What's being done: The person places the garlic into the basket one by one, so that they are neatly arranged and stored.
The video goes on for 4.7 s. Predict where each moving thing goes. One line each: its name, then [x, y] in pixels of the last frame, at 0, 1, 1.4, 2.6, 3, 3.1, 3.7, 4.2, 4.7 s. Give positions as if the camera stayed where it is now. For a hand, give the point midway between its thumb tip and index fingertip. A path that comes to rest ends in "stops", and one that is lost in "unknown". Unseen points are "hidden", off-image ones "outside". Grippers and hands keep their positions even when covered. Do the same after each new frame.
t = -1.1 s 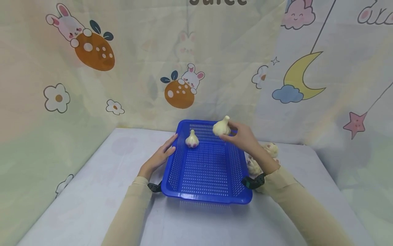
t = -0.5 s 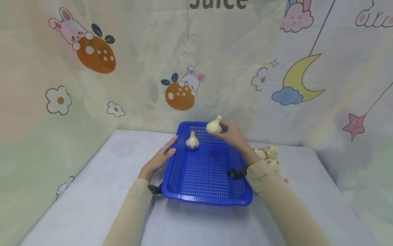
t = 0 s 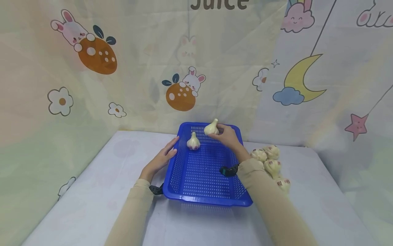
garlic bulb: [211, 129] [209, 140] stops
right hand: [214, 130] [210, 140] [209, 142] [209, 145] [210, 144] [210, 144] [210, 144] [211, 143] [214, 135]

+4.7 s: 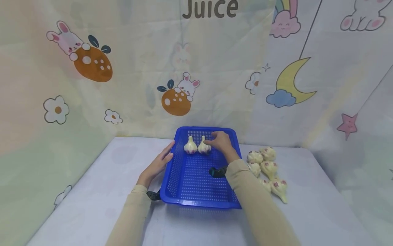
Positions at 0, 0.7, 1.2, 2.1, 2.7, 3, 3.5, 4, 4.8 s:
right hand: [210, 138] [211, 134] [223, 136] [256, 148] [266, 152] [266, 157] [260, 174] [259, 184] [261, 186]

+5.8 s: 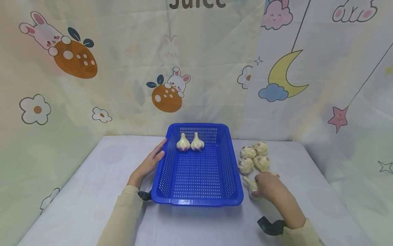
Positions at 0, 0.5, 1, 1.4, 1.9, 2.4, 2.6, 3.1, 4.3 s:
garlic bulb: [254, 187] [254, 189] [255, 185] [255, 181] [252, 172] [250, 168] [249, 167] [245, 163] [196, 135]
right hand: [257, 192] [257, 193] [256, 189] [256, 182] [253, 173] [253, 169] [253, 167] [249, 162] [199, 135]

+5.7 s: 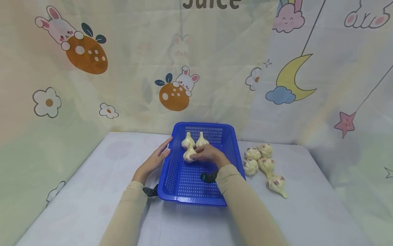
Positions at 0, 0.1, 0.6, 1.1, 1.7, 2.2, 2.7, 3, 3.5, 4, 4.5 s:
right hand: [193, 156] [192, 156] [192, 155] [192, 156] [191, 155] [189, 154] [190, 154] [190, 152] [194, 146] [207, 140] [245, 150]

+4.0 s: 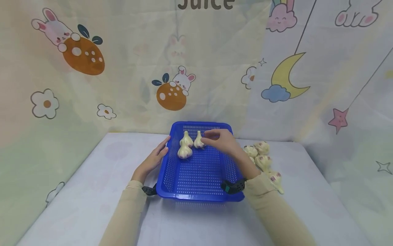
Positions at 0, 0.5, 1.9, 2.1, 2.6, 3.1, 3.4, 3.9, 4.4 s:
garlic bulb: [275, 180] [275, 180] [271, 181] [271, 181] [271, 181] [270, 182] [270, 182] [269, 182] [266, 178]
right hand: [204, 138] [241, 148] [276, 183] [276, 182] [276, 182] [274, 183] [273, 186] [272, 185] [268, 181]

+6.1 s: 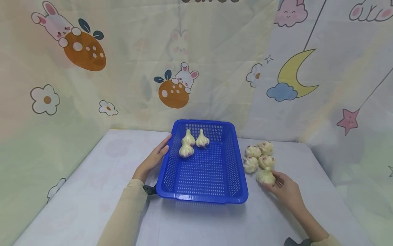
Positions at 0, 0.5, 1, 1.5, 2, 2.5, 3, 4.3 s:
garlic bulb: [266, 178] [264, 178] [263, 178] [265, 177] [267, 172] [262, 159] [243, 140] [203, 140]
right hand: [270, 179] [269, 181] [269, 182] [271, 181] [272, 175] [267, 162] [247, 141] [207, 140]

